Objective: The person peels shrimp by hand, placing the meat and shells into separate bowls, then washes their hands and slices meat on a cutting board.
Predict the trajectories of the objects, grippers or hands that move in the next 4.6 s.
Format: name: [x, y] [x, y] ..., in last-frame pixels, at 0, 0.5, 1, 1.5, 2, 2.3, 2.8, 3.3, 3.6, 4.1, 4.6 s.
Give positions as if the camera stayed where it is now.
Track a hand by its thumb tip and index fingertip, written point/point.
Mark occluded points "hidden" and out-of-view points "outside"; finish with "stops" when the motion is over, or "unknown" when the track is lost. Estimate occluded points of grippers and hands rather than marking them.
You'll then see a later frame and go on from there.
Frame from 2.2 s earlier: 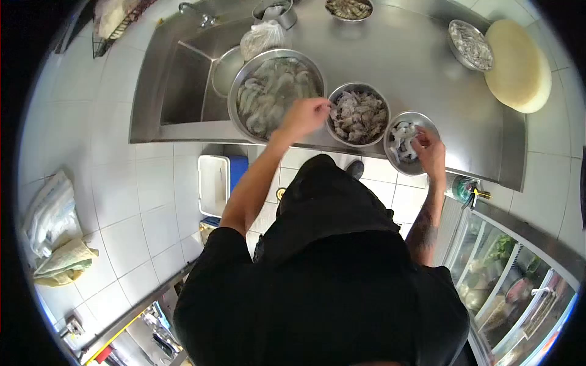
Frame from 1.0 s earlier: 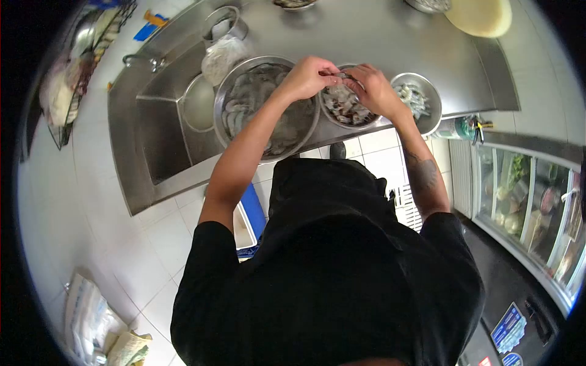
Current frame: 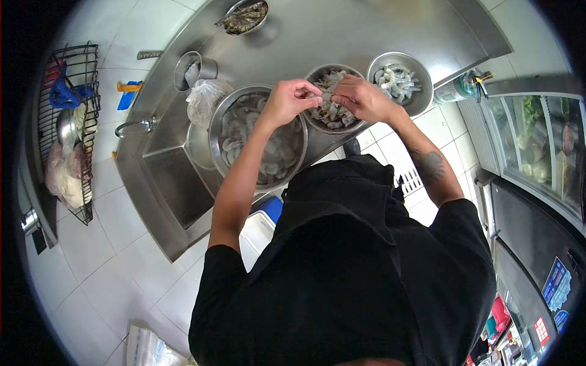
raw grey shrimp: [324, 97] [318, 102] [323, 100] [328, 107] [360, 101] [408, 87] hidden hidden hidden hidden hidden
raw grey shrimp: hidden hidden hidden hidden hidden hidden hidden [255, 115] [305, 87] [317, 95] [316, 111]
left hand: [317, 96]/[318, 90] [303, 100]/[304, 96] [322, 105]/[318, 97] [324, 115]/[323, 110] [324, 105]/[320, 98] [263, 99]/[259, 89] [267, 147]/[260, 142] [256, 121]/[250, 111] [309, 90]/[302, 79] [317, 96]/[317, 89] [308, 110]/[305, 109]
right hand: [335, 98]/[339, 94] [343, 94]/[349, 102] [322, 92]/[323, 99] [328, 99]/[330, 106] [364, 99]/[363, 99] [413, 79]/[416, 72] [312, 111]/[313, 106] [265, 120]/[259, 109] [313, 91]/[316, 89] [328, 97]/[329, 89] [332, 107]/[332, 105]

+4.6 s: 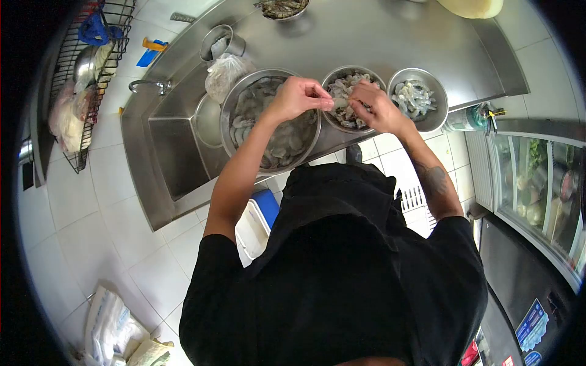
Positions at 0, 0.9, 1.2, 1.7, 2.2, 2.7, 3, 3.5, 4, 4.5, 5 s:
raw grey shrimp: [337, 103] [345, 102] [353, 104] [366, 106] [365, 110] [354, 106] [375, 98] [429, 100] hidden hidden hidden
raw grey shrimp: hidden hidden hidden hidden hidden hidden hidden hidden [285, 132] [309, 81] [344, 76]
left hand: [330, 100]/[327, 100] [340, 111]/[343, 98] [346, 110]/[349, 102] [338, 97]/[331, 96] [358, 117]/[363, 105] [353, 113]/[343, 109] [348, 108]/[342, 101] [274, 108]/[268, 108] [285, 129]/[281, 133] [318, 81]/[317, 76] [342, 75]/[338, 69]
right hand: [353, 103]/[354, 101] [348, 91]/[347, 96] [353, 96]/[353, 101] [373, 103]/[372, 106] [363, 94]/[361, 101] [355, 93]/[356, 101] [379, 90]/[378, 91] [433, 91]/[438, 86] [325, 109]/[321, 100] [333, 91]/[331, 82] [348, 96]/[355, 94]

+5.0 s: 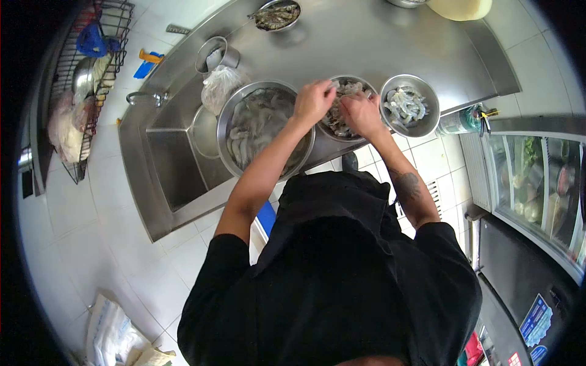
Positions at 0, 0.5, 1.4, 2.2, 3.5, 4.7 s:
raw grey shrimp: [336, 86] [331, 100] [332, 115] [352, 111] hidden hidden
left hand: [334, 85]/[330, 79] [330, 99]/[331, 93] [321, 111]/[319, 108] [344, 118]/[348, 108] [281, 107]/[279, 102] [308, 112]/[303, 100]
right hand: [341, 105]/[347, 104] [342, 103]/[343, 97] [350, 112]/[354, 107] [351, 100]/[352, 105] [428, 109]/[431, 106] [304, 104]/[299, 112]

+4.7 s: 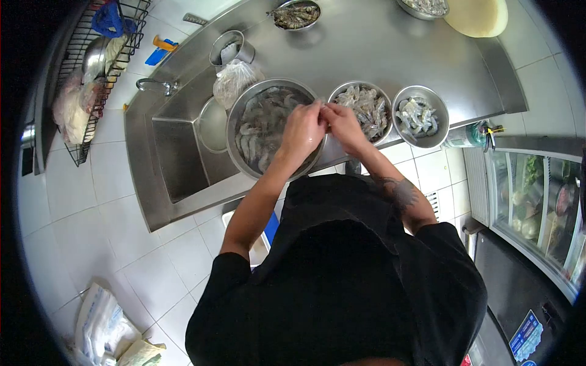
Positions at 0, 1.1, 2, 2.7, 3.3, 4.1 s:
raw grey shrimp: [322, 112] [354, 99] [345, 111] [368, 123] [372, 127] [410, 115]
left hand: [323, 114]/[320, 102] [351, 105]/[348, 93] [340, 114]/[341, 112] [364, 129]/[367, 118] [363, 129]/[353, 125] [301, 152]/[297, 147]
right hand: [320, 106]/[314, 114] [354, 109]/[355, 107] [374, 109]/[376, 109] [367, 115]/[364, 117] [383, 120]/[380, 123] [410, 115]/[411, 109]

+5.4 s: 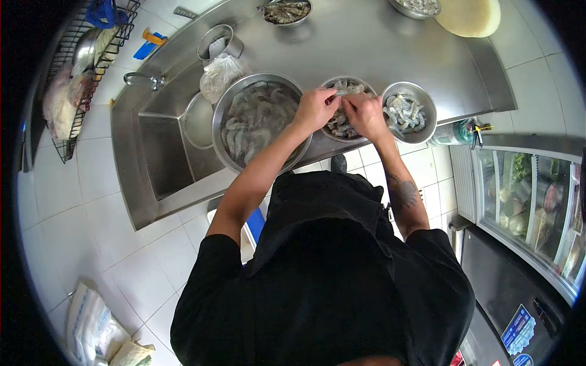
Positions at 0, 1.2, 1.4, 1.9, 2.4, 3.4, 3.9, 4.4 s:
raw grey shrimp: [341, 94] [348, 111] [337, 107] [353, 111] [349, 108] [376, 110] [413, 110] hidden
left hand: [341, 98]/[336, 96] [339, 107]/[339, 106] [330, 105]/[329, 102] [347, 115]/[349, 103] [344, 111]/[340, 107] [339, 115]/[340, 107] [279, 139]/[275, 132] [285, 124]/[281, 119]
right hand: [345, 101]/[348, 101] [363, 112]/[366, 115] [363, 108]/[368, 112] [352, 100]/[353, 105] [352, 99]/[353, 102] [377, 111]/[376, 111] [410, 106]/[414, 104] [324, 116]/[328, 113]

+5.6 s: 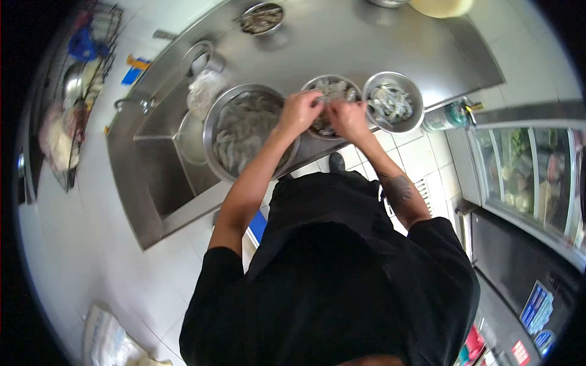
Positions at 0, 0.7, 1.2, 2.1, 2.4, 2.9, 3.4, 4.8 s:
raw grey shrimp: [324, 98] [319, 113] [314, 113] [336, 115] [333, 116] [393, 98] hidden hidden
raw grey shrimp: hidden hidden hidden hidden hidden hidden [255, 114] [305, 103]
left hand: [322, 102]/[321, 94] [310, 110]/[312, 106] [309, 110]/[308, 107] [333, 119]/[331, 114] [329, 118]/[321, 115] [288, 109]/[284, 95] [257, 117]/[252, 110] [300, 94]/[301, 102]
right hand: [330, 109]/[332, 109] [329, 109]/[331, 108] [322, 102]/[323, 102] [335, 105]/[333, 112] [336, 104]/[335, 110] [395, 95]/[396, 88] [343, 95]/[345, 92] [317, 104]/[321, 92]

